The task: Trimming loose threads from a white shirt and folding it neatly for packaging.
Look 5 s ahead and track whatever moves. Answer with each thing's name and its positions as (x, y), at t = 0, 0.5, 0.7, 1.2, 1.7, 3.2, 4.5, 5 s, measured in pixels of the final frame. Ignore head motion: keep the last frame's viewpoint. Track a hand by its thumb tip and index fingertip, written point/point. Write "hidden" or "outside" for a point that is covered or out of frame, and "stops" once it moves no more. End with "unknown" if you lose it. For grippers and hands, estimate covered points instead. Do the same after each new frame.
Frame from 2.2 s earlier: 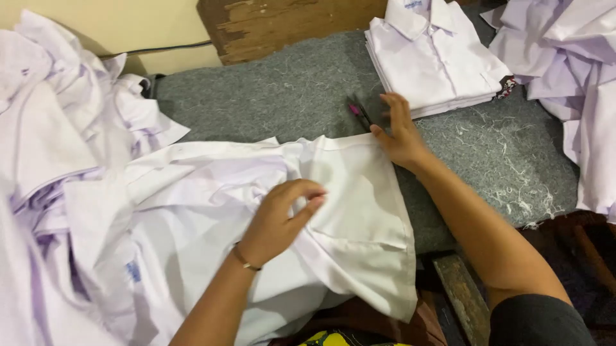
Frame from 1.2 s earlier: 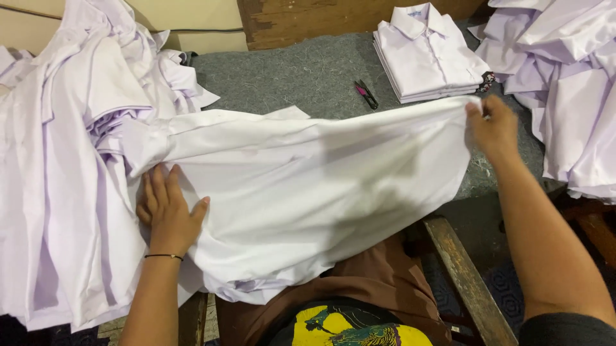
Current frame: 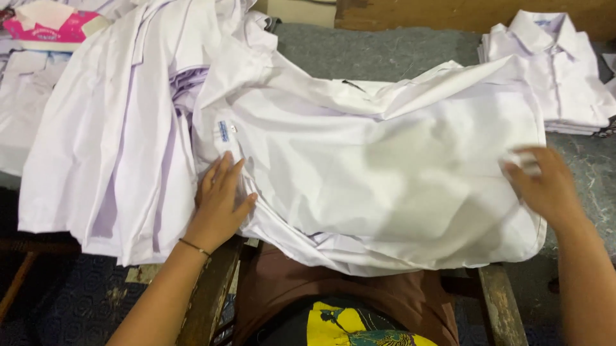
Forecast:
white shirt with crest patch: (366, 163) (372, 174) (374, 174) (395, 149) (380, 149) (383, 168) (371, 160) (365, 158)
left hand: (255, 195)/(243, 159) (264, 189)/(235, 171) (244, 178)/(241, 182) (202, 115)/(202, 120) (292, 182)/(295, 159) (276, 194)/(277, 192) (299, 209)/(293, 215) (325, 187)/(329, 168)
right hand: (505, 163)/(512, 154) (523, 215)/(554, 237) (549, 199)/(547, 203) outside (480, 198)/(494, 175) (495, 223)/(493, 212) (504, 196)/(505, 196) (504, 198)/(503, 197)

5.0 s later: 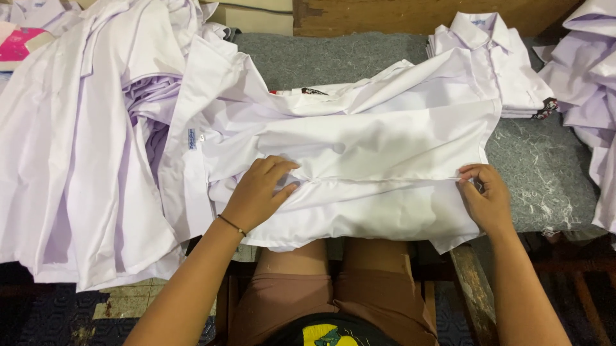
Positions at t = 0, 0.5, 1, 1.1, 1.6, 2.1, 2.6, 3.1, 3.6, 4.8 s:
left hand: (294, 187)/(297, 168) (283, 174)/(291, 170) (310, 182)/(313, 178) (310, 181)/(311, 181) (304, 176)/(304, 176) (310, 179)/(309, 177) (309, 177)/(305, 180) (305, 174)/(303, 177) (306, 174)/(302, 178) (303, 169)/(299, 175)
right hand: (462, 181)/(461, 181) (464, 181)/(461, 183) (464, 182)/(461, 184) (464, 183)/(462, 183) (463, 184)/(460, 184) (461, 183)/(459, 184) (396, 92)/(395, 81) (385, 102)/(383, 113) (339, 85)/(338, 75) (399, 97)/(414, 89)

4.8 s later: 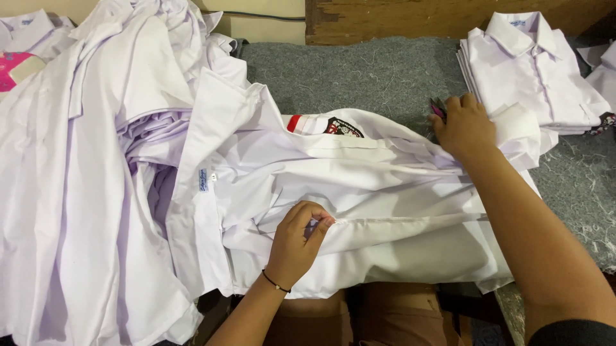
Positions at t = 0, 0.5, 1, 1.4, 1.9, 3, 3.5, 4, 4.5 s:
black and pink thread snips: (439, 111) (445, 104) (392, 166) (360, 218) (351, 218) (363, 206) (370, 207) stops
left hand: (331, 218)/(327, 223) (331, 214)/(326, 220) (329, 215)/(323, 219) (328, 215)/(324, 219) (329, 215)/(323, 219) (315, 220)/(314, 229) (281, 249)/(288, 230) (294, 219)/(299, 203) (284, 215)/(284, 215)
right hand: (434, 118)/(451, 108) (450, 110)/(456, 115) (394, 165)/(379, 159) (359, 222)/(357, 209) (352, 222)/(352, 212) (364, 204)/(353, 202) (370, 203)/(360, 201) (370, 208)/(361, 204) (374, 206)/(363, 205)

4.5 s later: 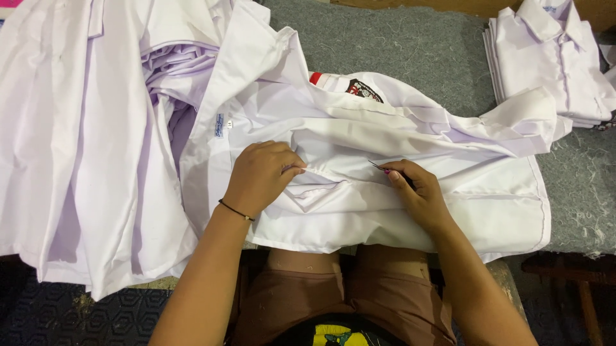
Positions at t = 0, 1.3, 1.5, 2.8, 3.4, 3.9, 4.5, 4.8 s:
white shirt with crest patch: (358, 158) (364, 165) (364, 165) (368, 170) (364, 173) (361, 174) (367, 178) (368, 177)
black and pink thread snips: (389, 171) (433, 186) (431, 188) (422, 187) stops
left hand: (300, 169)/(300, 170) (350, 192)/(352, 197) (349, 191)/(350, 199) (263, 216)/(265, 215) (247, 199)/(231, 162) (242, 203)/(221, 166) (213, 206)/(230, 180) (228, 198)/(242, 184)
right hand: (392, 168)/(380, 167) (441, 186)/(421, 185) (437, 188)/(419, 186) (431, 187)/(414, 191) stops

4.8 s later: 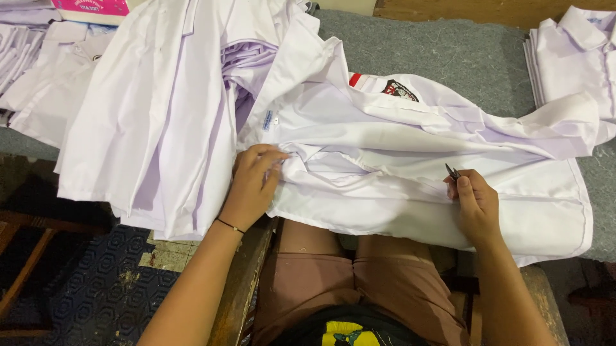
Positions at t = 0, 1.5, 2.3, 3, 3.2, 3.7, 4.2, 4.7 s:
white shirt with crest patch: (400, 161) (399, 155) (402, 159) (404, 160) (405, 160) (407, 160) (417, 168) (413, 165)
black and pink thread snips: (455, 177) (425, 165) (404, 173) (407, 169) (408, 165) (421, 164) (548, 186) (594, 205)
left hand: (275, 170)/(287, 160) (286, 165)/(286, 165) (298, 174)/(304, 160) (302, 166)/(301, 167) (308, 179)/(311, 182) (290, 174)/(290, 172) (312, 167)/(331, 147) (408, 180)/(399, 177)
right hand: (466, 175)/(446, 183) (406, 171)/(414, 172) (393, 179)/(399, 178) (395, 176)/(401, 178) (398, 174)/(404, 174) (403, 171)/(412, 173) (522, 199)/(538, 194) (564, 207)/(577, 200)

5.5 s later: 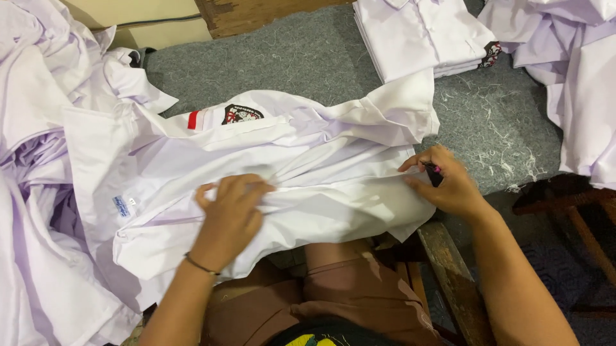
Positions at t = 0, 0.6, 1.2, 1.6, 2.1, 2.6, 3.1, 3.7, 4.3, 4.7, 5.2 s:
black and pink thread snips: (433, 170) (442, 160) (468, 142) (436, 141) (465, 138) (437, 126) (473, 120) (435, 126) (482, 120) (457, 129) (457, 138)
left hand: (253, 212)/(270, 193) (383, 168)/(382, 162) (424, 174)/(414, 176) (401, 170)/(393, 149) (394, 169)/(387, 134) (392, 172)/(395, 142) (391, 172)/(395, 140) (390, 171)/(392, 139) (390, 173)/(393, 137) (392, 200)/(405, 180) (244, 225)/(239, 196)
right hand: (407, 178)/(422, 174) (413, 172)/(426, 169) (435, 149)/(453, 147) (406, 157)/(430, 146) (423, 144)/(451, 143) (412, 139)/(428, 135) (445, 124)/(461, 125) (414, 138)/(430, 134) (469, 126)/(483, 121) (458, 140)/(463, 126) (405, 181)/(421, 177)

